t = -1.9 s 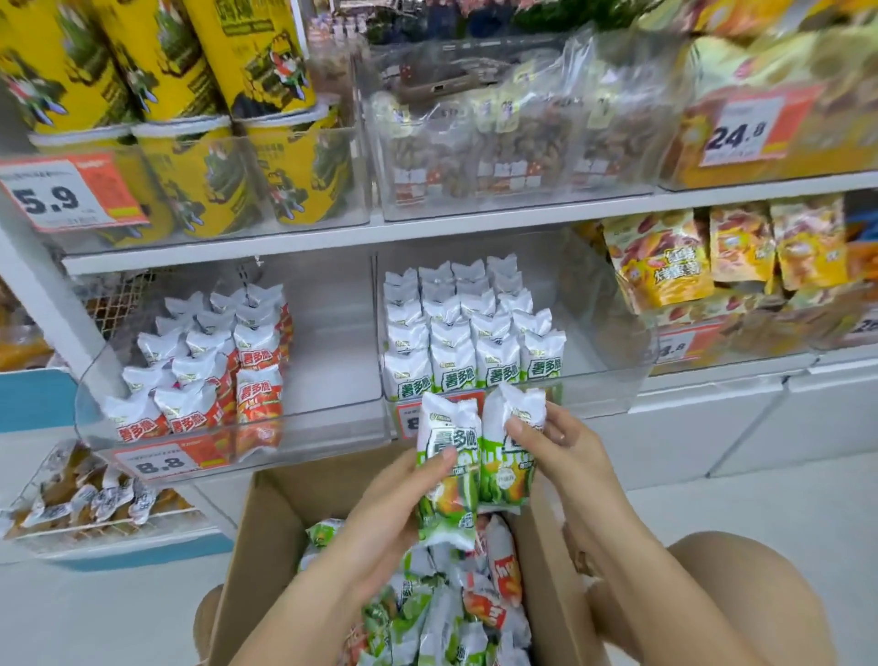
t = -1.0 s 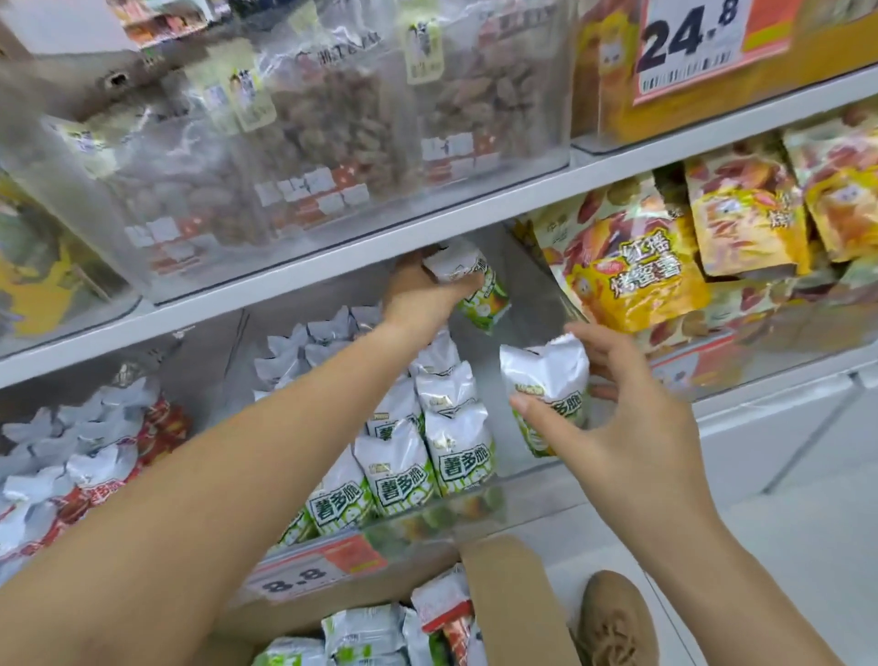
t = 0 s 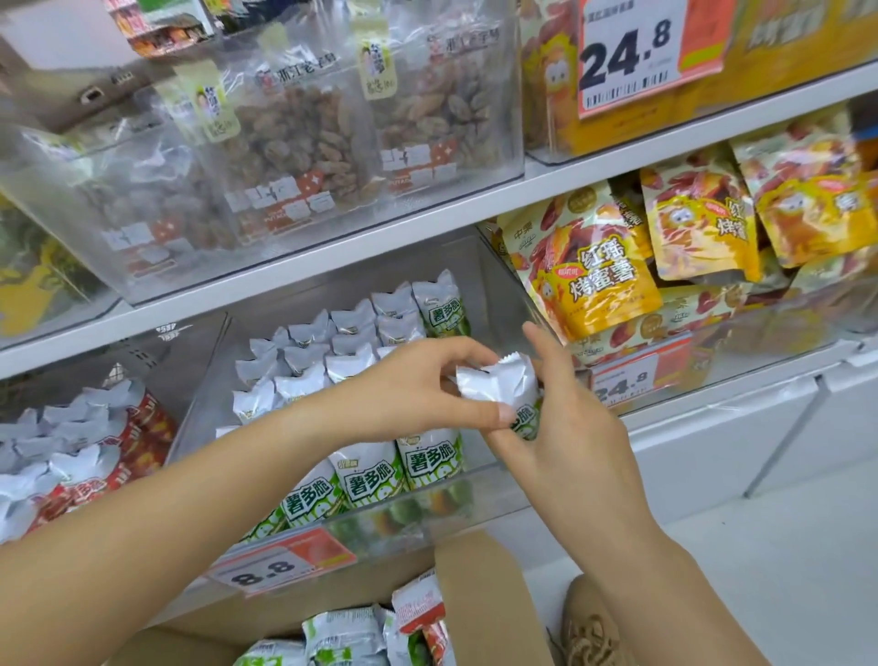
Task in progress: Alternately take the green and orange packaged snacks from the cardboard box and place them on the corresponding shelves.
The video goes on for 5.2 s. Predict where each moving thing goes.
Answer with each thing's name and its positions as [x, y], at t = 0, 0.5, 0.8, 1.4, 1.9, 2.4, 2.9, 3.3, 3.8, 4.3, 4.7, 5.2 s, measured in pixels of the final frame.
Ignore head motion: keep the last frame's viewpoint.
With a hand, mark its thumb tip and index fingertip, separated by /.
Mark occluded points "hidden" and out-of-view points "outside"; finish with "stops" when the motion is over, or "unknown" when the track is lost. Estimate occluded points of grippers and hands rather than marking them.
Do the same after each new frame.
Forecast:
green and white snack packet: [502, 394] [456, 291] [469, 287] [479, 309] [472, 307] stops
left hand: [515, 416]/[508, 373] [452, 293]/[433, 268] [474, 279]/[452, 261] [462, 299]/[467, 295] [431, 281]/[433, 270] [224, 655]/[253, 648] outside outside outside outside outside outside
right hand: [476, 417]/[523, 313] [523, 386]/[535, 327] [521, 386]/[533, 324] [522, 387]/[532, 326] [521, 387]/[531, 337] [365, 633]/[360, 617] outside outside outside outside outside outside

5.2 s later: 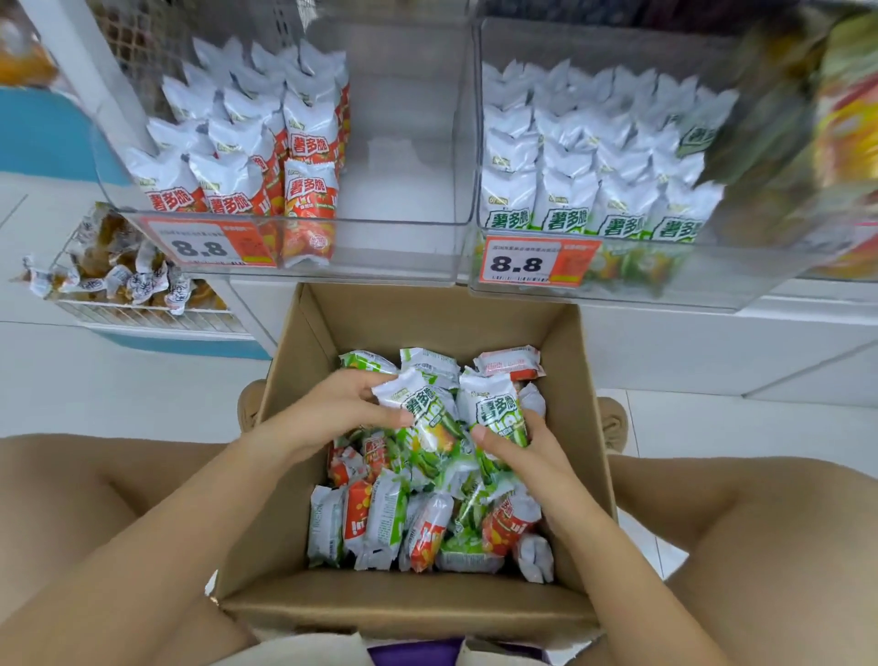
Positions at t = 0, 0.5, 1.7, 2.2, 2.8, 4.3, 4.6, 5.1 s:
green and white snack packet: [494, 415] [558, 442] [874, 176] [808, 190] [784, 122] [728, 154] [729, 149] [727, 141]
green and white snack packet: [418, 412] [491, 447] [708, 121] [689, 139] stops
left hand: [413, 424]/[418, 405] [533, 409]/[491, 375] [708, 136]/[705, 84] [836, 95]/[830, 81] [788, 129]/[784, 92] [726, 152]/[730, 97] [723, 147]/[724, 108] [759, 129]/[747, 115]
right hand: [477, 425]/[496, 396] [557, 401]/[566, 375] [815, 188]/outside [770, 204]/[838, 153] [790, 207]/[869, 135] [813, 222]/[843, 161] [816, 220]/[844, 160] outside

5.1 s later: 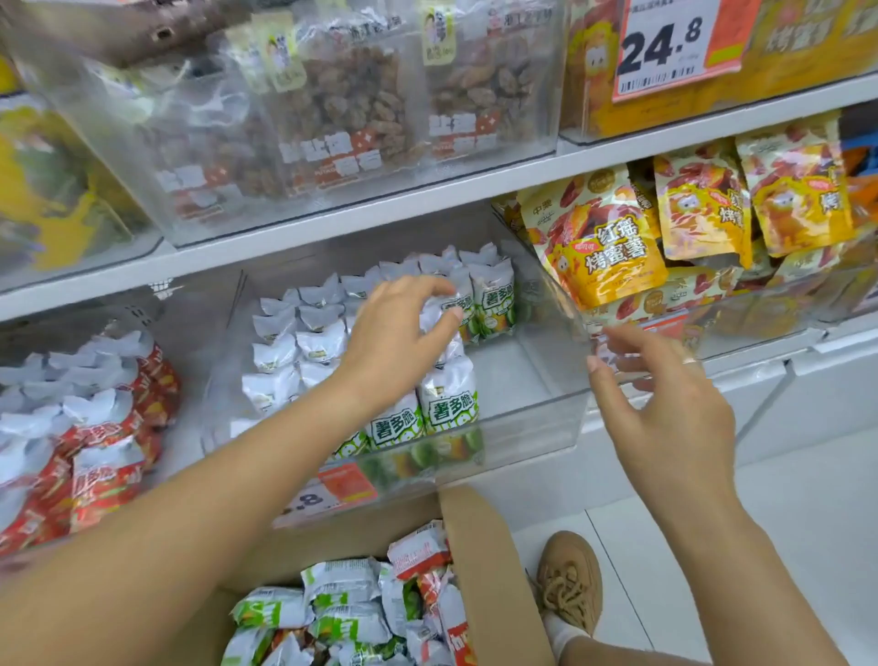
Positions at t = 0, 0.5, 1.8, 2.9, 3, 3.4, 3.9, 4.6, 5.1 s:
orange and white snack packet: hidden outside outside outside outside outside outside outside [33, 479]
left hand: [461, 307]/[458, 291] outside outside outside outside outside outside outside outside
right hand: [591, 357]/[599, 327] outside/[361, 661] outside outside outside outside outside outside/[37, 657] [43, 457]/[75, 445]

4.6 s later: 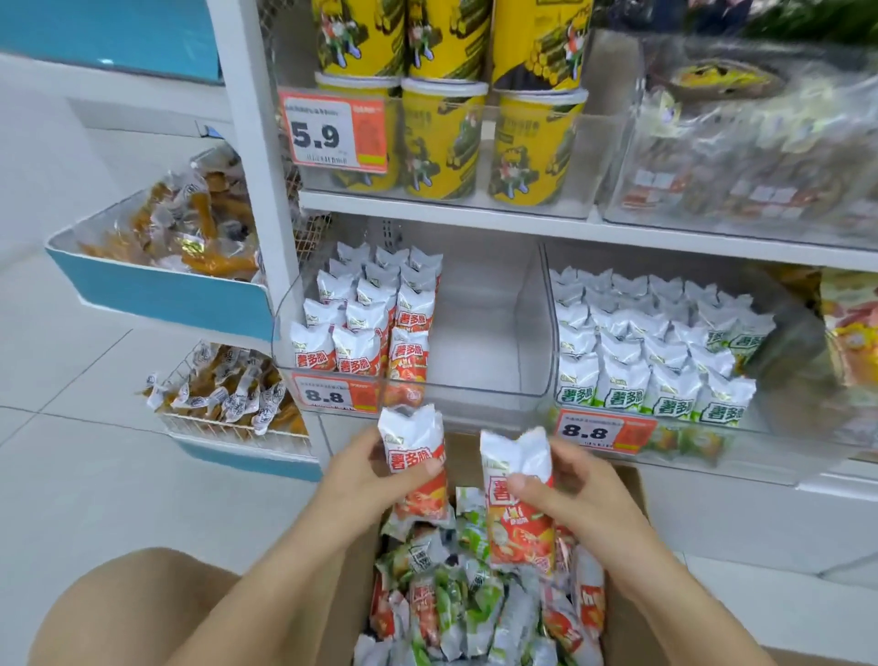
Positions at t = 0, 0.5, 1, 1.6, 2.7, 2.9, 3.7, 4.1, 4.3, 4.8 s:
orange and white snack packet: [519, 501] [428, 336] [411, 352] [416, 343] [451, 328] [435, 322] [406, 324] stops
orange and white snack packet: [416, 467] [282, 309] [278, 304] [287, 308] [298, 310] [299, 311] [296, 314] [298, 315] [300, 314] [428, 310]
left hand: [445, 461]/[423, 429] [284, 293]/[272, 289] [287, 290]/[269, 283] [304, 297]/[277, 285] [318, 304]/[290, 289] [319, 306]/[291, 290] [316, 308]/[284, 289] [315, 307]/[284, 288] [318, 307]/[286, 287] [408, 364]/[379, 301]
right hand: [503, 483]/[505, 446] [429, 322]/[431, 322] [399, 316]/[403, 343] [402, 362]/[410, 337] [451, 314]/[459, 318] [435, 311]/[443, 312] [384, 352]/[396, 345] [397, 328]/[423, 344] [398, 321]/[413, 339] [399, 330]/[420, 296]

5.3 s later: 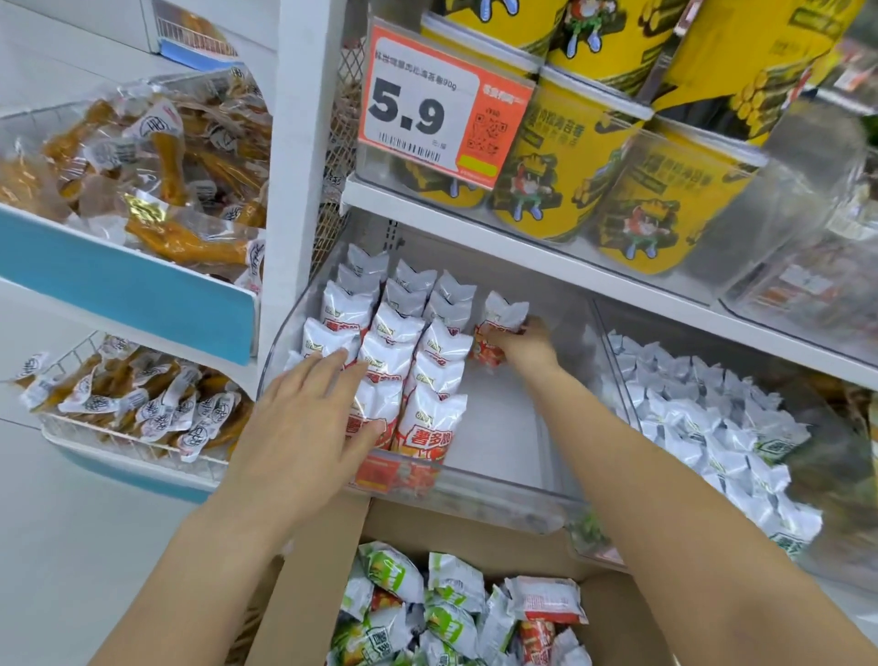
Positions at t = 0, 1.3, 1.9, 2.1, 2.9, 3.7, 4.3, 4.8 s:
orange and white snack packet: [498, 327] [480, 323] stops
green and white snack packet: hidden outside outside outside outside outside outside [787, 456]
left hand: [382, 416]/[359, 365] outside outside outside outside outside/[608, 578] outside [808, 467]/[771, 418]
right hand: [474, 327]/[497, 328] outside outside outside/[527, 655] outside outside/[708, 636] outside outside

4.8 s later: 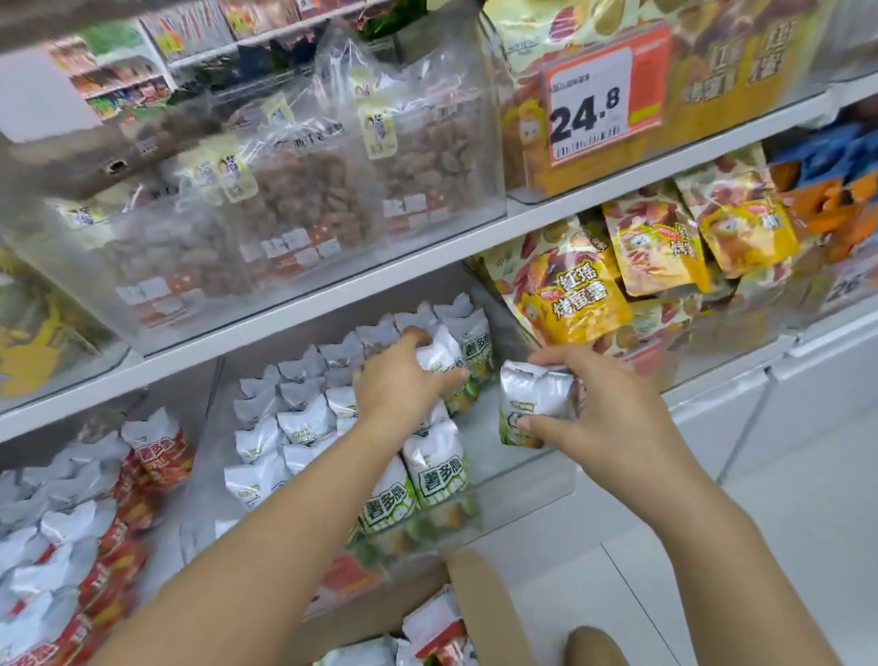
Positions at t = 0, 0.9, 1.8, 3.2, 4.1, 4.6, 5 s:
green and white snack packet: [447, 367] hidden [446, 393] stops
green and white snack packet: [534, 404] [496, 383] [491, 366] stops
left hand: [466, 364]/[426, 338] [512, 382]/[497, 366] [502, 348]/[454, 327] [334, 605]/[335, 613] outside outside outside
right hand: [515, 421]/[524, 359] [520, 402]/[524, 335] [550, 379]/[547, 362] [496, 504]/[475, 495] outside outside outside

